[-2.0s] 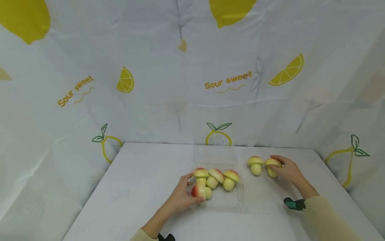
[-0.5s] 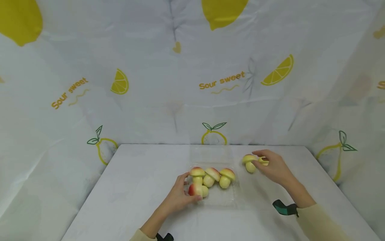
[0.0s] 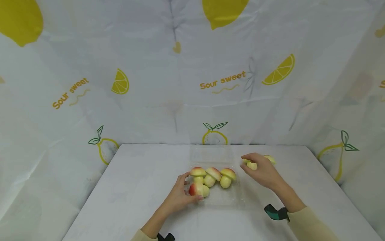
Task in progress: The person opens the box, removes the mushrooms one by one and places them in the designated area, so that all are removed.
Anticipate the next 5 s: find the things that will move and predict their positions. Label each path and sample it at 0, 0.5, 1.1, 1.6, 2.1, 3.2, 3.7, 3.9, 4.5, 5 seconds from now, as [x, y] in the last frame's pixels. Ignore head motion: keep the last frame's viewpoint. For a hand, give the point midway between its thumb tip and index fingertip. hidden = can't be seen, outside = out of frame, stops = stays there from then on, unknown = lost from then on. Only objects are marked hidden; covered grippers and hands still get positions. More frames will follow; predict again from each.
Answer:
yellow toy mushroom with red-tipped cap: [227, 177] [227, 177] [226, 178] [226, 177] [226, 178] [231, 176] [237, 175] [241, 175] [254, 170] [270, 162]
right hand: [247, 163] [238, 169] [232, 174] [231, 175] [231, 175] [236, 171] [242, 171] [245, 171] [260, 167] [277, 159]

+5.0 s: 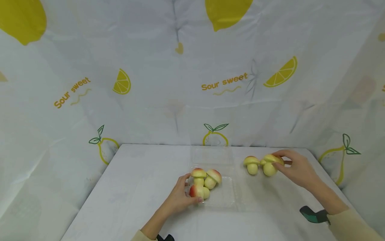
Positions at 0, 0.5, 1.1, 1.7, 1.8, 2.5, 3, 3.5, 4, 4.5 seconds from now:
yellow toy mushroom with red-tipped cap: [271, 165] [281, 161] [285, 166] [284, 168] stops
right hand: [278, 161] [288, 158] [290, 162] [290, 165] [290, 165] [288, 160] [275, 161] [259, 165] [246, 170] [233, 173]

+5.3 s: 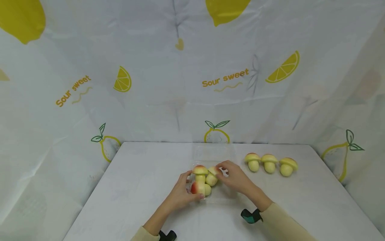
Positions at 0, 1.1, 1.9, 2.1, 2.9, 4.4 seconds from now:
yellow toy mushroom with pale pink cap: [214, 176] [215, 176] [225, 176] [228, 176] [244, 175] [257, 180]
right hand: [221, 173] [220, 171] [229, 173] [233, 173] [249, 171] [260, 175]

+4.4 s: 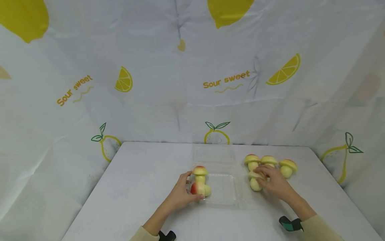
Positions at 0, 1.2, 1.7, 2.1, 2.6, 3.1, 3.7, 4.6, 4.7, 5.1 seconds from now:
right hand: [260, 176] [258, 173] [248, 176] [240, 176] [228, 175] [220, 171] [212, 170] [204, 172] stops

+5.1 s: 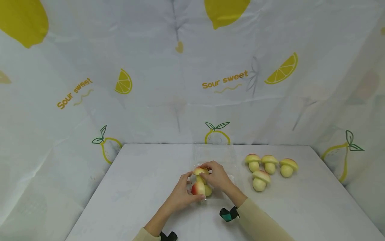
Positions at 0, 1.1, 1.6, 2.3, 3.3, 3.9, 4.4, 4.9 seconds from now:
yellow toy mushroom with red-tipped cap: [202, 175] [210, 171] [218, 171] [227, 172] [252, 171] [268, 172] [278, 175] [280, 180]
right hand: [204, 172] [214, 167] [223, 167] [231, 168] [259, 168] [276, 169] [286, 170] [287, 176]

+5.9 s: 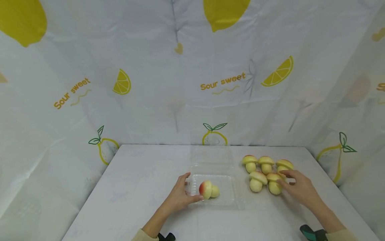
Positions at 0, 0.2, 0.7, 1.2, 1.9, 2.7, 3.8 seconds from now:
right hand: [284, 177] [282, 175] [267, 174] [252, 175] [235, 180] [219, 183] [209, 192]

